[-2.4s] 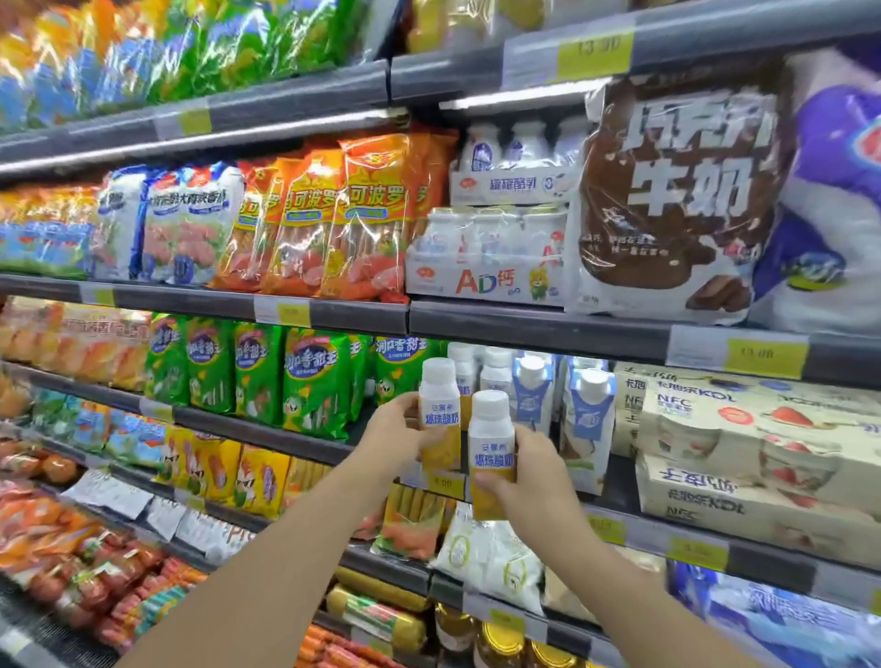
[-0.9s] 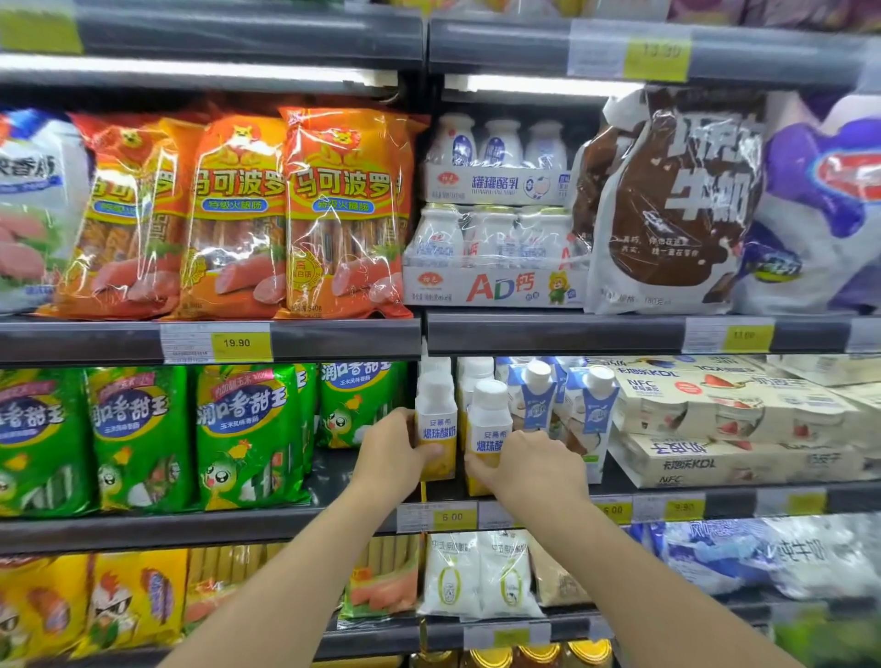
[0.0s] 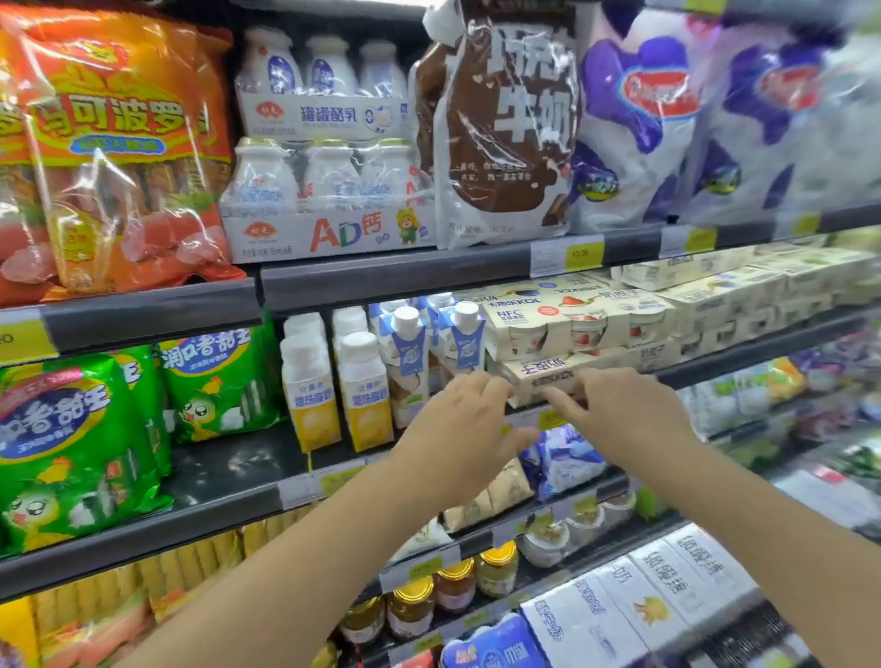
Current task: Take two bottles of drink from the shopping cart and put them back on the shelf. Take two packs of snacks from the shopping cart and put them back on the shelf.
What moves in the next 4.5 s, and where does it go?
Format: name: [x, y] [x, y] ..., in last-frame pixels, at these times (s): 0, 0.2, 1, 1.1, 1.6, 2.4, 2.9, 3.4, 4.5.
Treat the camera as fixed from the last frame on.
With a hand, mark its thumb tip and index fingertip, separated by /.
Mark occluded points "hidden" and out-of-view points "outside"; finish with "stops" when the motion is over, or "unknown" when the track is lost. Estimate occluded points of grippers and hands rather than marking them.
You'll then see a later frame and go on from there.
left hand: [540, 423]/[513, 390] [628, 462]/[595, 401] outside outside outside outside outside outside outside
right hand: [543, 383]/[577, 397] [681, 435]/[709, 395] outside outside outside outside outside outside outside

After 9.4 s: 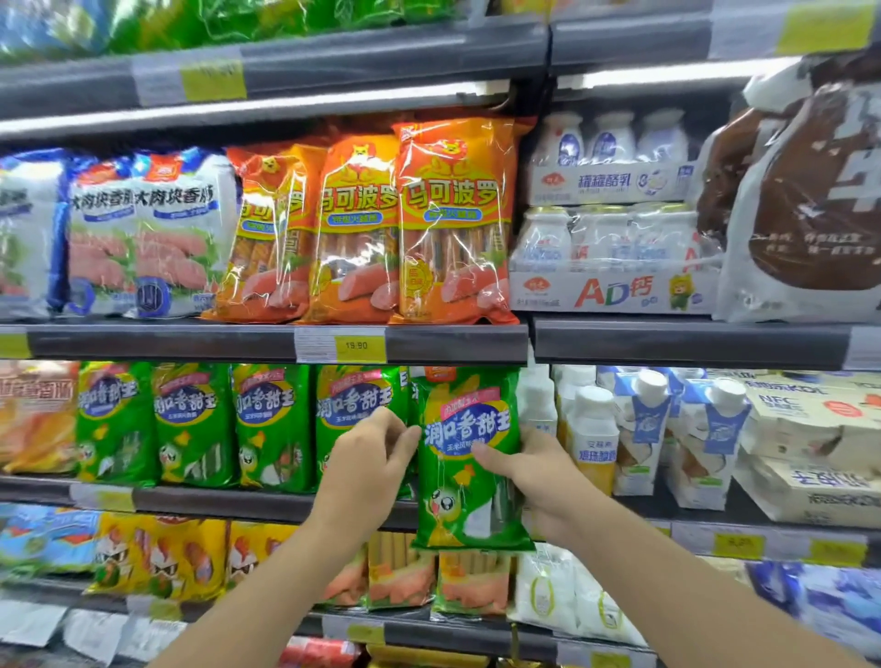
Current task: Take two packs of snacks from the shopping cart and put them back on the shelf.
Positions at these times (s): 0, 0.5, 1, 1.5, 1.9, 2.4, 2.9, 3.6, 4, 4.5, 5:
white and yellow yogurt bottle: [593, 441] [593, 441] [593, 441] [593, 441] [593, 446] [597, 442] [632, 462] stops
green corn sausage pack: [469, 456] [448, 429] stops
left hand: [419, 427]/[408, 445] [449, 478]/[415, 450] [453, 476]/[421, 458] [546, 472]/[507, 409] [563, 468]/[519, 435] [563, 474]/[521, 445] [554, 477]/[524, 453] [655, 415]/[632, 404] [653, 412]/[628, 365] [660, 414]/[630, 368] [621, 434]/[604, 387]
right hand: [463, 449]/[475, 442] [439, 414]/[467, 412] [457, 453]/[490, 460] [605, 492]/[624, 506] [587, 492]/[619, 512] [586, 485]/[615, 501] [684, 491]/[713, 498] [686, 495]/[713, 492] [689, 493]/[713, 494] [685, 484]/[709, 491] [687, 488]/[704, 499]

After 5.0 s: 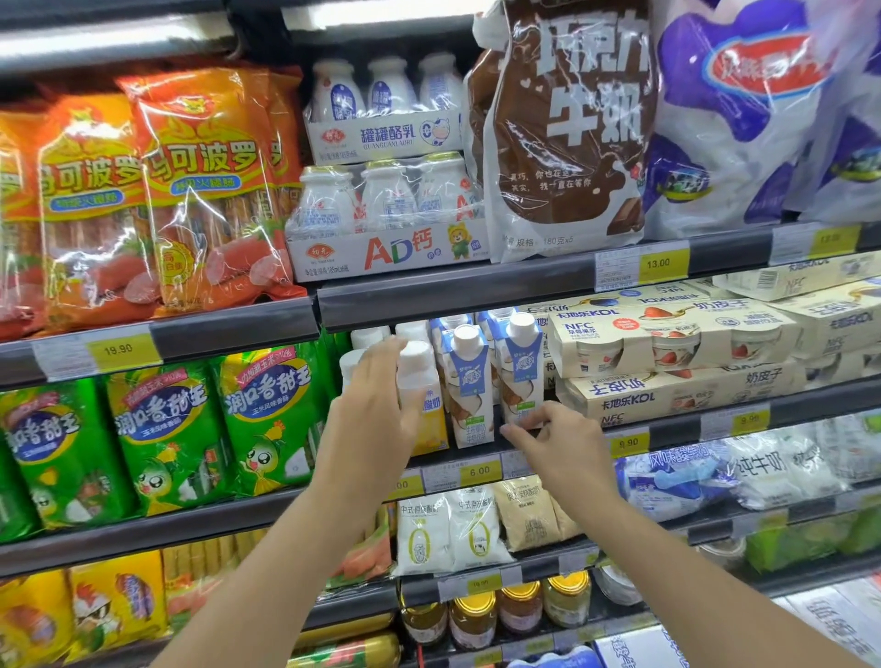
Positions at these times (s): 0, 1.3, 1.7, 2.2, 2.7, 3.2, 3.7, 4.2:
white and yellow yogurt bottle: [358, 386] [366, 408] stops
left hand: [427, 387]/[408, 344] [390, 445]/[361, 423] stops
right hand: [504, 421]/[523, 427] [425, 438]/[454, 458] [435, 437]/[464, 457] [474, 430]/[499, 431] [476, 427]/[499, 436] [511, 417]/[550, 411] [498, 410]/[545, 427] [499, 414]/[543, 433]

